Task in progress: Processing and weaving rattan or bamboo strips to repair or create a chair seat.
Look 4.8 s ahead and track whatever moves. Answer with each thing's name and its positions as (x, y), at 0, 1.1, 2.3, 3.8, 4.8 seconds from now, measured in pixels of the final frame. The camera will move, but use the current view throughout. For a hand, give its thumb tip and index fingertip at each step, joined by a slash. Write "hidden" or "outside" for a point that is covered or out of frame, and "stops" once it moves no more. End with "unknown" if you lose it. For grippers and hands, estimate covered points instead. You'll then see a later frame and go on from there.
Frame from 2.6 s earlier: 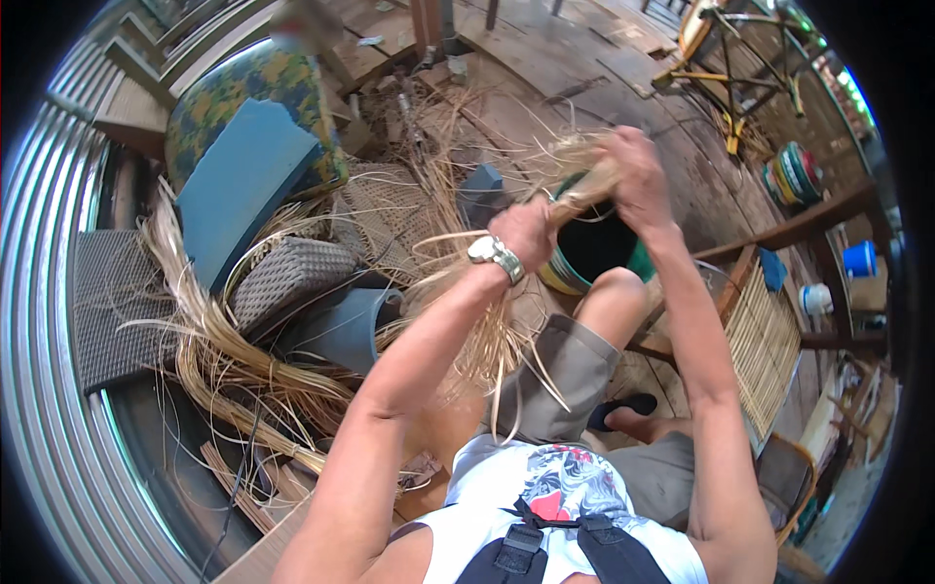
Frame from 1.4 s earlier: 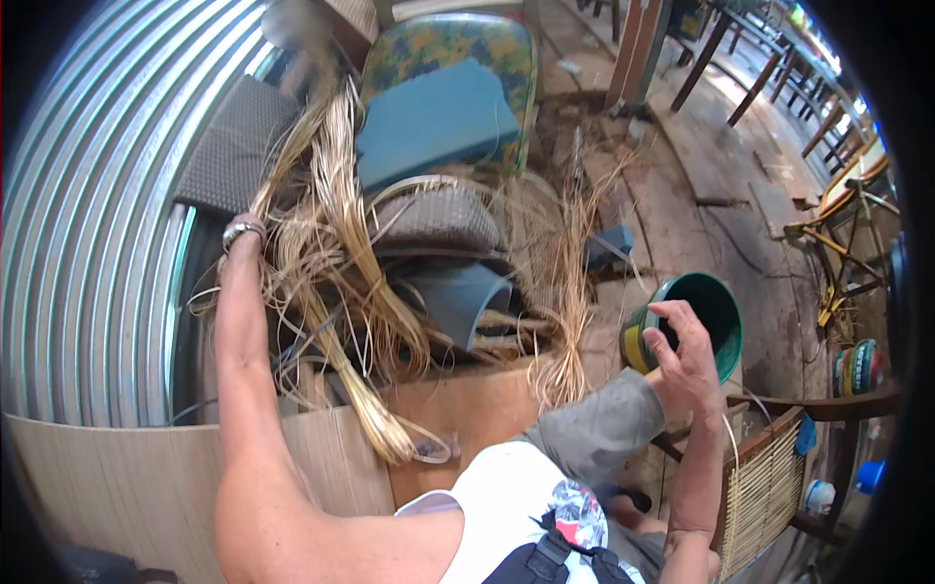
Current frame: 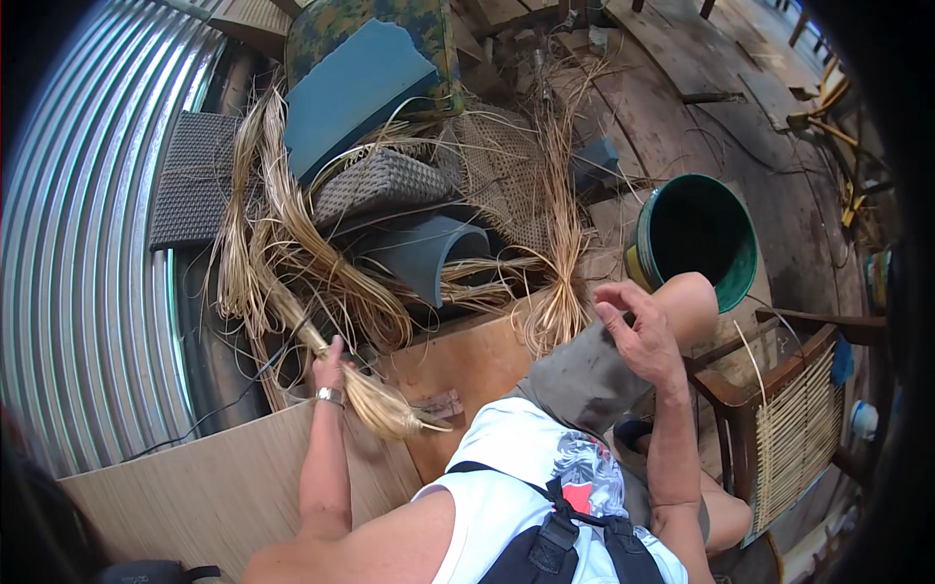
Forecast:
long tied pale rattan bundle: (310, 336) (341, 331) (333, 332) (284, 308) (395, 349)
black cable: (234, 397) (234, 397) (234, 397) (180, 367) (193, 372)
left hand: (337, 335)/(340, 346) (406, 314)/(379, 306) (284, 290)/(333, 271) (157, 298)/(178, 306) (290, 266)/(302, 257)
right hand: (601, 308)/(602, 294) (434, 413)/(410, 381) (497, 435)/(461, 418) (460, 402)/(447, 364) (707, 397)/(701, 401)

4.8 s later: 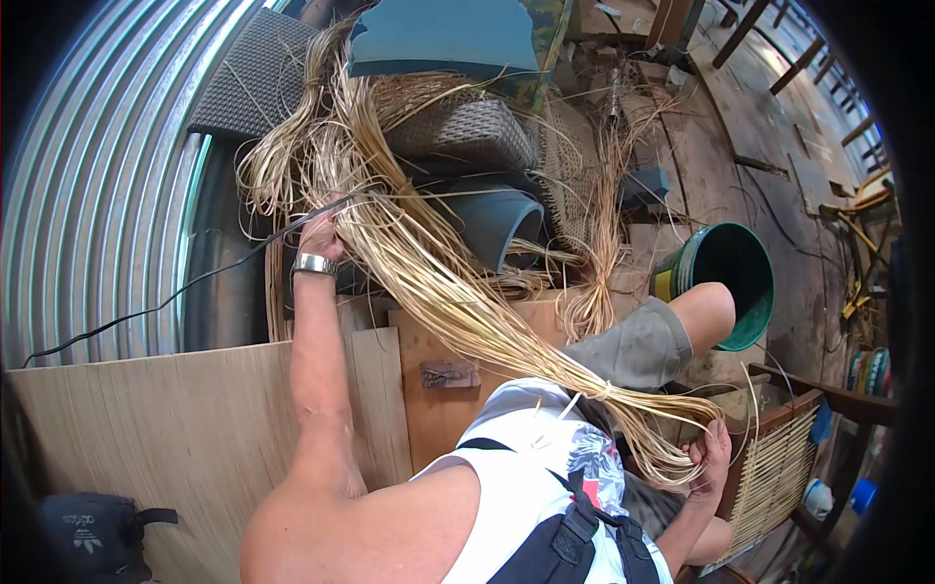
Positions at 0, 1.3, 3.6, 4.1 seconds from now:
loose rattan strip bundle: (280, 149) (280, 149) (327, 177) (388, 178)
long tied pale rattan bundle: (453, 304) (457, 365) (557, 335) (562, 375)
black cable: (197, 280) (180, 314) stops
left hand: (339, 194)/(352, 189) (453, 82)/(476, 27) (280, 104)/(268, 99) (416, 84)/(428, 70)
right hand: (715, 419)/(707, 423) (685, 458)/(691, 444) (776, 558)/(784, 551) (766, 576)/(786, 567)

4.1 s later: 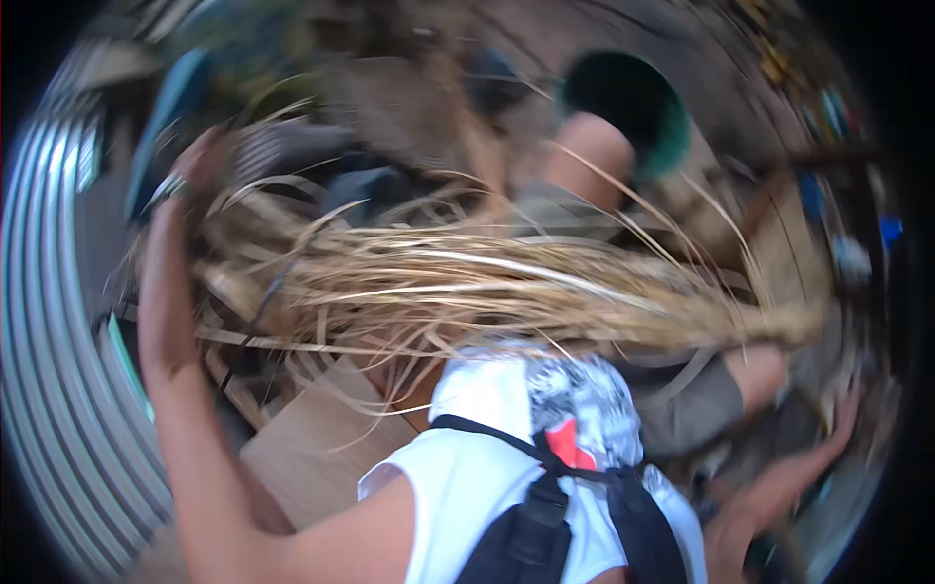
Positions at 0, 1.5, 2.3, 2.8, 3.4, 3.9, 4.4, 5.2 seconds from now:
loose rattan strip bundle: (234, 248) (238, 290) (280, 310) hidden hidden hidden hidden hidden
long tied pale rattan bundle: (526, 289) (848, 261) (857, 265) (854, 384) (857, 403) (794, 286) (761, 278) (738, 332)
thick tan rattan bundle: hidden (188, 190) (188, 250) stops
left hand: (207, 152)/(210, 132) (186, 211)/(182, 212) (260, 331)/(253, 308) (427, 326)/(447, 233) (799, 435)/(825, 370) (757, 290)/(752, 267) (743, 273)/(752, 250) (666, 363)/(683, 328)
right hand: (837, 374)/(852, 356) (856, 335)/(863, 320) (856, 377)/(860, 367) (876, 373)/(872, 369) unknown

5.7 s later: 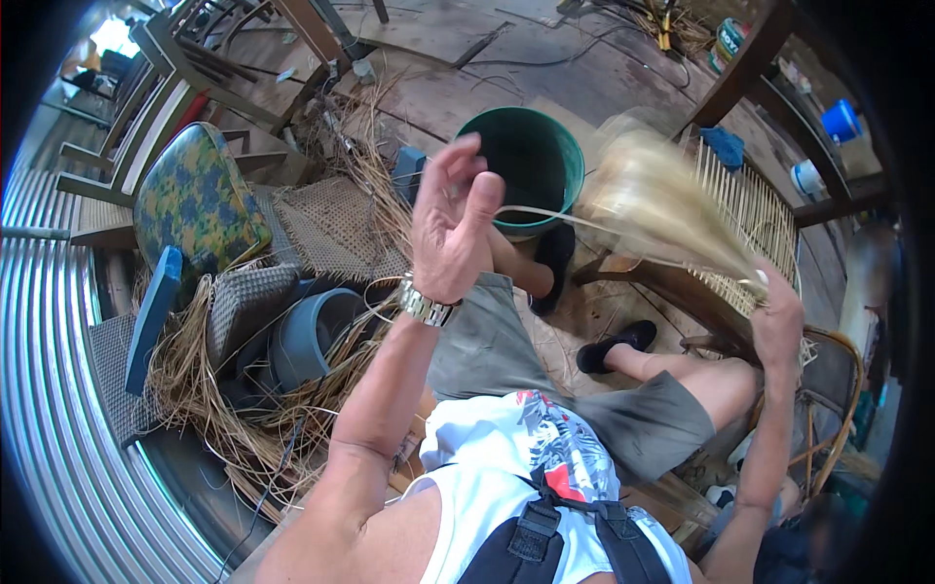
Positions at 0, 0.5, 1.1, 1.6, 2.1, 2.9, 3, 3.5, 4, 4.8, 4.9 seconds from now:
long tied pale rattan bundle: (687, 226) (693, 274) (639, 261) (629, 235) (613, 182) (597, 189) (624, 222) (430, 251) (456, 232) (549, 222) (551, 223)
left hand: (509, 192)/(486, 152) (619, 369)/(636, 348) (553, 378)/(619, 414) (510, 153)/(524, 136) (327, 121)/(312, 105) (536, 281)/(509, 305) (573, 323)/(539, 346) (366, 103)/(383, 128) (483, 259)/(483, 239) (544, 277)/(535, 304) (572, 282)/(564, 311)
right hand: (763, 291)/(763, 261) (724, 255)/(716, 217) (658, 196)/(654, 180) (649, 252)/(638, 236) (699, 263)/(693, 252) (776, 228)/(746, 115) (716, 176)/(660, 87) (495, 351)/(487, 344) (560, 232)/(555, 220) (537, 75)/(483, 112) (531, 80)/(467, 153)

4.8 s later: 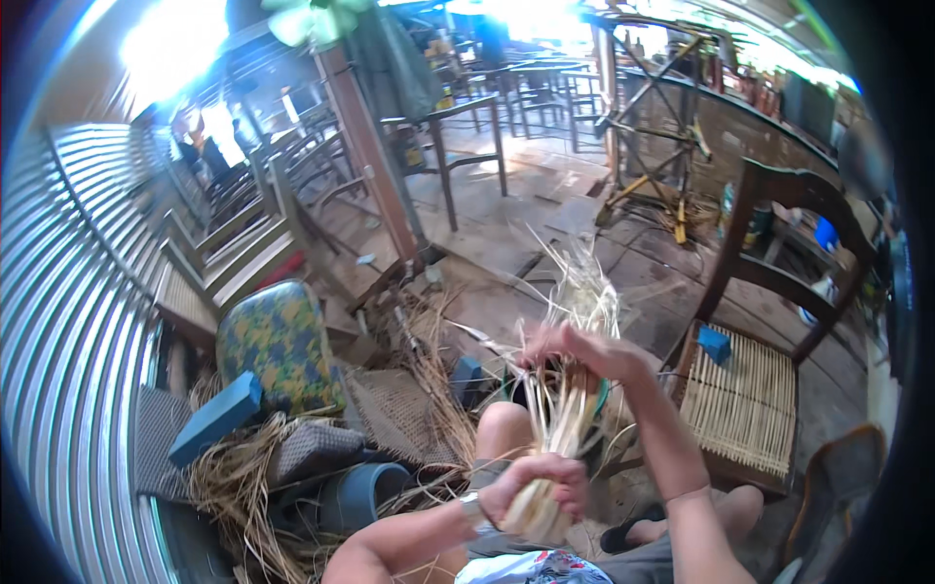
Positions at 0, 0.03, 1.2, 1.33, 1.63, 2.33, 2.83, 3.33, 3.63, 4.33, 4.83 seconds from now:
long tied pale rattan bundle: (562, 423) (563, 424) (496, 469) (490, 468) (413, 400) (529, 396) (599, 420) (588, 367) (577, 332) (521, 307) (534, 387)
left hand: (559, 458)/(553, 474) (576, 458)/(571, 476) (488, 488)/(491, 473) (491, 480)/(495, 463) (448, 397)/(449, 402) (577, 433)/(576, 420) (613, 442)/(622, 376) (539, 381)/(540, 383) (539, 378)/(545, 377) (519, 315)/(528, 305) (518, 389)/(513, 374)
right hand: (558, 331)/(525, 352) (554, 332)/(513, 379) (502, 513)/(507, 514) (511, 510)/(515, 510) (537, 386)/(557, 340) (531, 406)/(538, 382) (578, 392)/(573, 375) (591, 350)/(590, 331) (597, 313)/(604, 304) (538, 338)/(569, 313) (695, 443)/(693, 439)

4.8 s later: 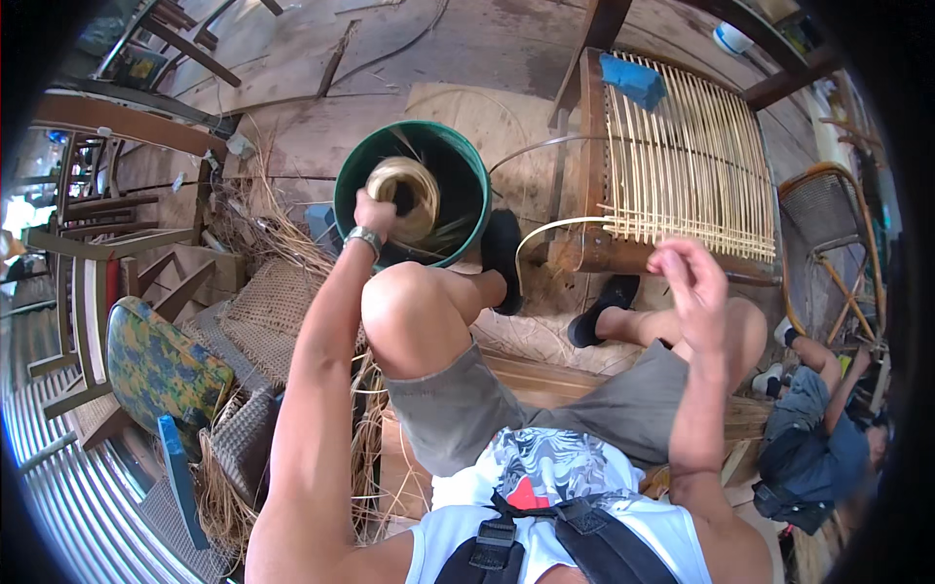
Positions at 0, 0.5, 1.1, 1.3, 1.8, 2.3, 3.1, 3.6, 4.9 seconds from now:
long tied pale rattan bundle: (403, 197) (424, 199) (437, 211) (451, 213) (442, 212) (433, 211) (420, 200) stops
thin brownish rattan bundle: (292, 245) (292, 245) (292, 245) (292, 245) (292, 245) (292, 245) (292, 245) (346, 297) (331, 321)
left hand: (387, 207)/(373, 191) (427, 207)/(402, 172) (442, 224)/(428, 207) (459, 188)/(432, 179) (465, 229)/(442, 215) (468, 234)/(473, 213) (338, 251)/(320, 241) (342, 289)/(349, 292) (263, 323)/(267, 298)
right hand: (665, 256)/(659, 247) (763, 243)/(755, 231) (733, 259)/(728, 245) (738, 258)/(731, 245) (723, 279)/(721, 263) (722, 284)/(721, 264) (726, 269)/(720, 253) (688, 268)/(677, 240) (411, 344)/(406, 329)

